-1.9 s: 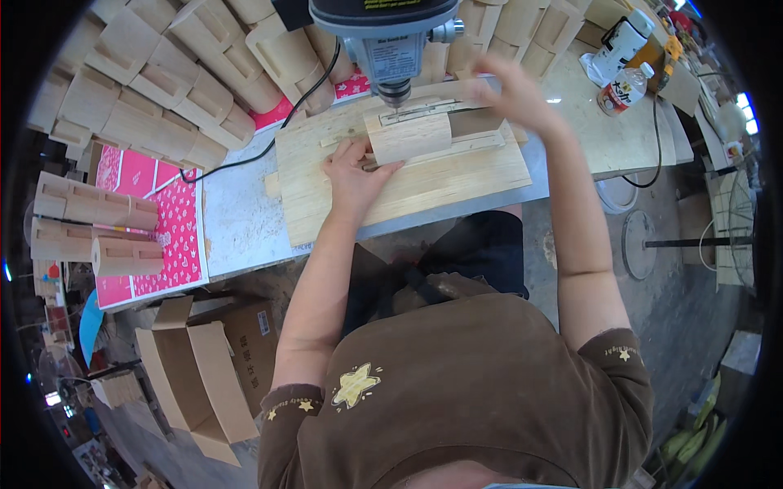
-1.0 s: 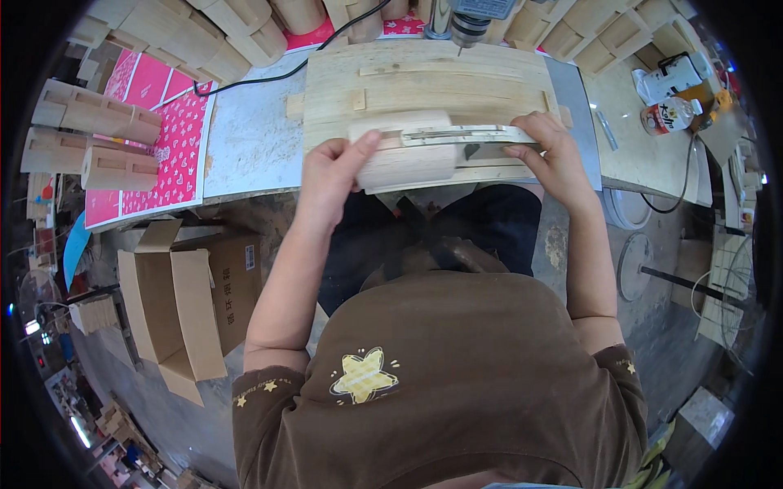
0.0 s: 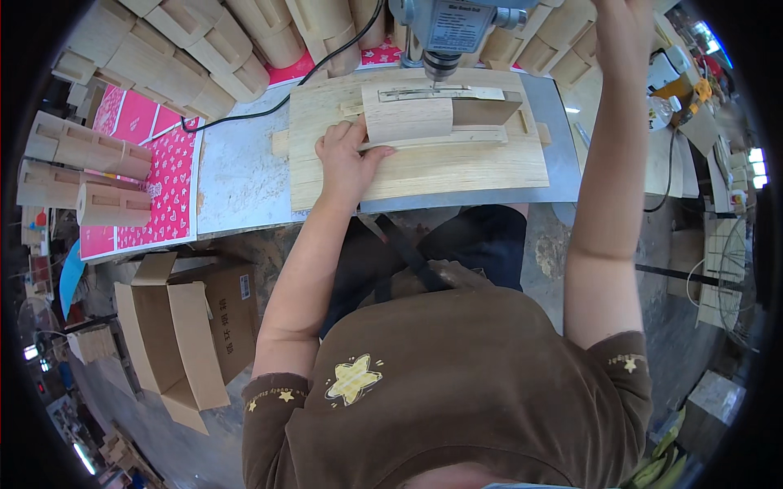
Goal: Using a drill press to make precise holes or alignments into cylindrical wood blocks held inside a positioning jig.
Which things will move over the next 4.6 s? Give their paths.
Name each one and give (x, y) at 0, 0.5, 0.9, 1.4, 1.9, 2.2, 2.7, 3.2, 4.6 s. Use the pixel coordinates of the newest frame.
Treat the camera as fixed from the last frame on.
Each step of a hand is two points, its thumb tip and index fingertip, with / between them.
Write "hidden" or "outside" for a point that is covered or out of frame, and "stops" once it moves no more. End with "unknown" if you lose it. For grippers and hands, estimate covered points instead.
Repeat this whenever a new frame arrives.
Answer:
slotted wooden cylinder: (409, 114) (406, 115) (406, 115) (439, 111) (423, 117) (419, 114) (426, 119) (341, 182) (428, 109)
wooden positioning jig with metal guide arm: (459, 116) (456, 116) (456, 116) (488, 116) (465, 121) (471, 116) (479, 125) (448, 170) (477, 112)
drill press feed lever with red knob: hidden (525, 41) (535, 41) (549, 13) (509, 54) outside hidden hidden hidden
left hand: (389, 154)/(372, 116) (389, 155)/(372, 119) (388, 155)/(372, 119) (418, 151)/(402, 114) (409, 151)/(391, 129) (403, 146)/(389, 129) (404, 147)/(389, 128) (308, 170)/(303, 196) (404, 156)/(384, 116)
right hand: outside (531, 81)/(529, 70) (554, 62)/(543, 55) outside (502, 97)/(503, 88) outside (488, 128)/(502, 102) (491, 162)/(500, 139) (488, 117)/(486, 88)

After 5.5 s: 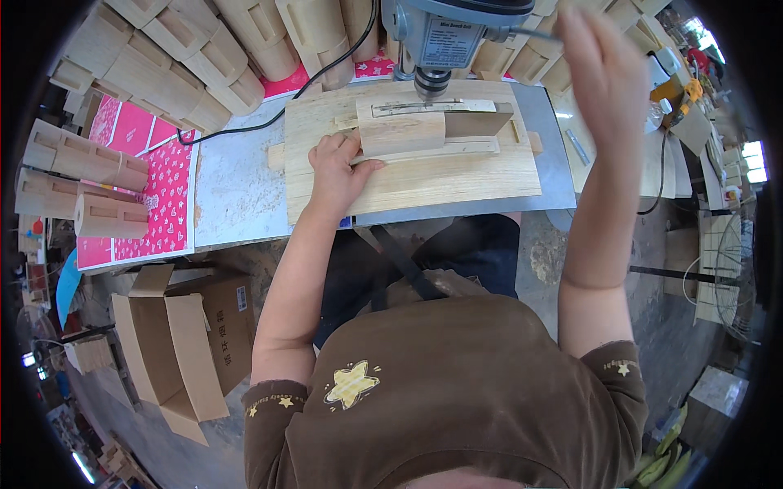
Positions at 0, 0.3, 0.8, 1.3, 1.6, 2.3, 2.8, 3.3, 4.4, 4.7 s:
slotted wooden cylinder: (401, 127) (402, 125) (431, 123) (430, 122) (431, 123) (426, 128) (197, 197) (187, 204) (63, 210) (63, 210)
wooden positioning jig with metal guide arm: (450, 127) (452, 127) (479, 125) (479, 125) (480, 125) (479, 138) (438, 193) (441, 185) (432, 194) (431, 196)
drill press feed lever with red knob: (536, 34) (513, 67) (511, 67) (510, 67) (523, 53) hidden hidden hidden hidden hidden
left hand: (375, 169)/(360, 136) (380, 166)/(367, 134) (403, 163)/(389, 131) (407, 160)/(393, 135) (405, 159)/(390, 136) (405, 162)/(388, 134) (205, 204)/(183, 195) (214, 212)/(179, 215) (130, 120)/(109, 134) (338, 33)/(289, 13)
right hand: (552, 18)/(548, 17) (496, 105)/(494, 98) outside (499, 104)/(497, 104) (524, 77)/(529, 77) (504, 138)/(503, 117) (501, 182)/(500, 165) (504, 184)/(503, 168) (494, 199)/(494, 183) (490, 198)/(491, 183)

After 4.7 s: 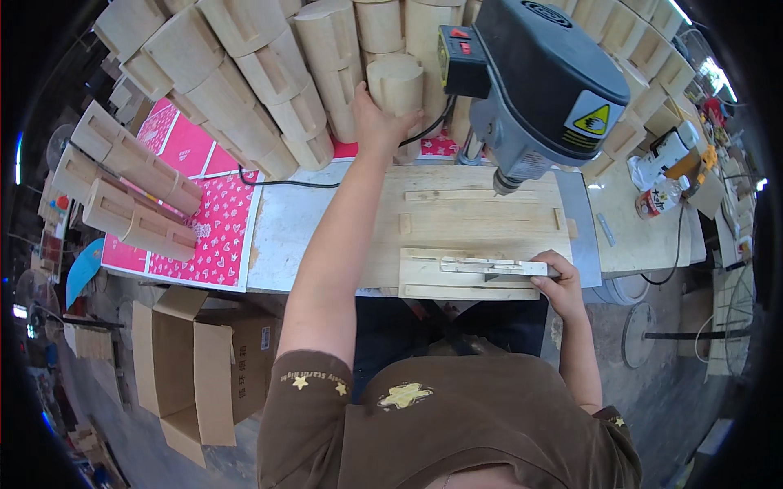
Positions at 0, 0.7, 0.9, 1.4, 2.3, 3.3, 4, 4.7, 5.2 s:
slotted wooden cylinder: (396, 86) (423, 263) (441, 269) (475, 251) (465, 208) (462, 211) (486, 209) (479, 205) (480, 213)
wooden positioning jig with metal guide arm: (482, 274) (498, 262) (499, 261) (516, 253) (504, 213) (501, 212) (520, 212) (511, 207) (517, 218)
drill press feed lever with red knob: hidden hidden hidden hidden hidden (588, 162) (590, 162) (573, 122) hidden
left hand: (415, 111)/(371, 82) (399, 286)/(403, 230) (413, 292)/(425, 238) (466, 283)/(440, 245) (439, 243)/(432, 208) (433, 243)/(426, 211) (456, 238)/(448, 221) (450, 238)/(440, 220) (451, 238)/(442, 217)
right hand: (532, 280)/(533, 266) (545, 260)/(545, 247) (544, 257)/(543, 243) (539, 248)/(541, 231) (622, 89)/(617, 69) (597, 164)/(592, 161) (599, 165)/(593, 162) (595, 69)/(579, 72) (538, 215)/(545, 201)

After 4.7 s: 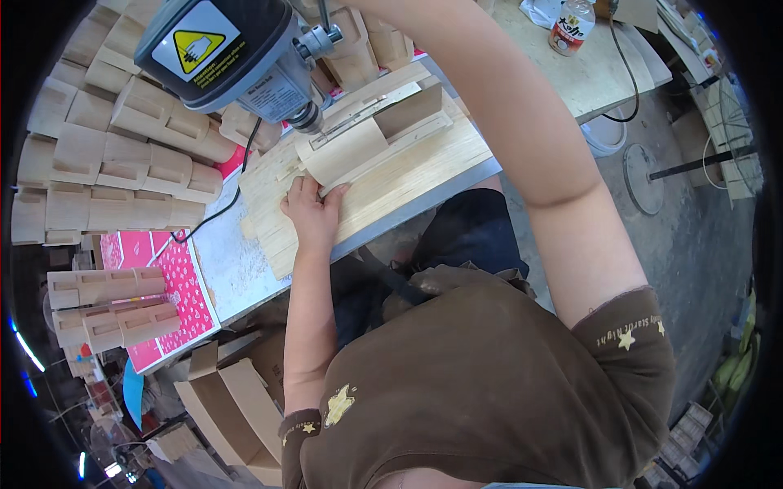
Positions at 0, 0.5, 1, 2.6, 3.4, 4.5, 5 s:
slotted wooden cylinder: (341, 145) (343, 152) (295, 238) (335, 154) (342, 148) (353, 141) (356, 138)
wooden positioning jig with metal guide arm: (388, 123) (385, 134) (377, 188) (377, 134) (386, 130) (395, 122) (399, 121)
drill press feed lever with red knob: (324, 15) hidden hidden outside (355, 5) (355, 25) hidden
left hand: (343, 189)/(324, 178) (337, 191)/(318, 177) (262, 243)/(272, 258) (336, 198)/(309, 176) (341, 192)/(315, 169) (357, 182)/(328, 160) (355, 177)/(327, 159)
right hand: outside (406, 117)/(404, 99) (414, 159)/(406, 137) outside outside (356, 10)/(368, 2) (386, 67)/(382, 46)

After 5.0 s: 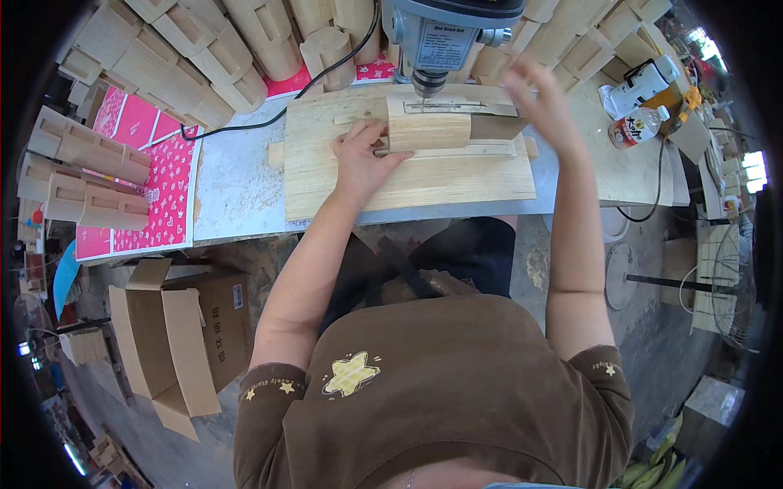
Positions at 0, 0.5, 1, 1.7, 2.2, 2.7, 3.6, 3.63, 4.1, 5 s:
slotted wooden cylinder: (429, 123) (306, 179) (345, 192) (424, 133) (400, 126) (401, 129) (428, 125) (429, 125) stops
wooden positioning jig with metal guide arm: (476, 130) (449, 169) (442, 185) (472, 141) (449, 132) (450, 132) (476, 131) (477, 131) (479, 129) (484, 134)
drill press feed lever with red knob: hidden hidden hidden hidden hidden (543, 24) (524, 50) (523, 51) (514, 63) hidden
left hand: (411, 158)/(391, 128) (285, 183)/(278, 185) (316, 176)/(312, 194) (402, 182)/(380, 136) (375, 169)/(360, 136) (376, 169)/(364, 138) (399, 164)/(388, 130) (402, 164)/(390, 130) (403, 163)/(392, 128) (421, 161)/(401, 131)
right hand: (504, 82)/(507, 63) (499, 168)/(505, 148) (488, 176)/(492, 154) (490, 139)/(498, 117) (510, 75)/(521, 55) outside/(561, 11) outside outside (513, 100)/(509, 99) (534, 34)/(530, 20)

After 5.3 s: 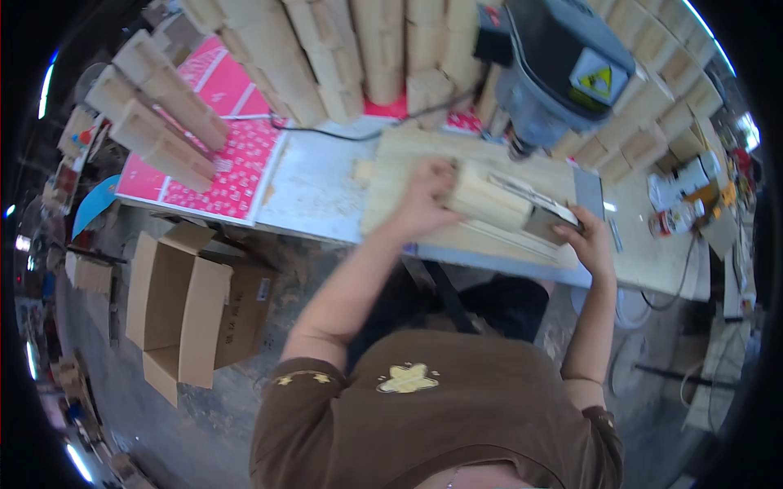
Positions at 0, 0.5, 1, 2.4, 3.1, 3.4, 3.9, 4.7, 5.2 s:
slotted wooden cylinder: (492, 197) (262, 152) (97, 99) (107, 106) stops
wooden positioning jig with metal guide arm: (536, 222) (505, 268) (502, 268) (502, 271) (491, 275) (492, 278) (487, 280) (490, 281) (493, 285)
left hand: (459, 215)/(454, 182) (257, 155)/(241, 137) (99, 86)/(84, 92) (160, 115)/(132, 143) (163, 122)/(127, 152) (345, 138)/(345, 124) (480, 190)/(478, 176) (428, 173)/(414, 169) (527, 208)/(526, 189)
right hand: (560, 231)/(564, 217) (550, 253)/(550, 250) (540, 252)/(543, 251) (538, 258)/(543, 254) (530, 265)/(534, 260) (528, 267)/(533, 262) (521, 273)/(526, 266) (520, 277)/(527, 267) (516, 283)/(526, 269)

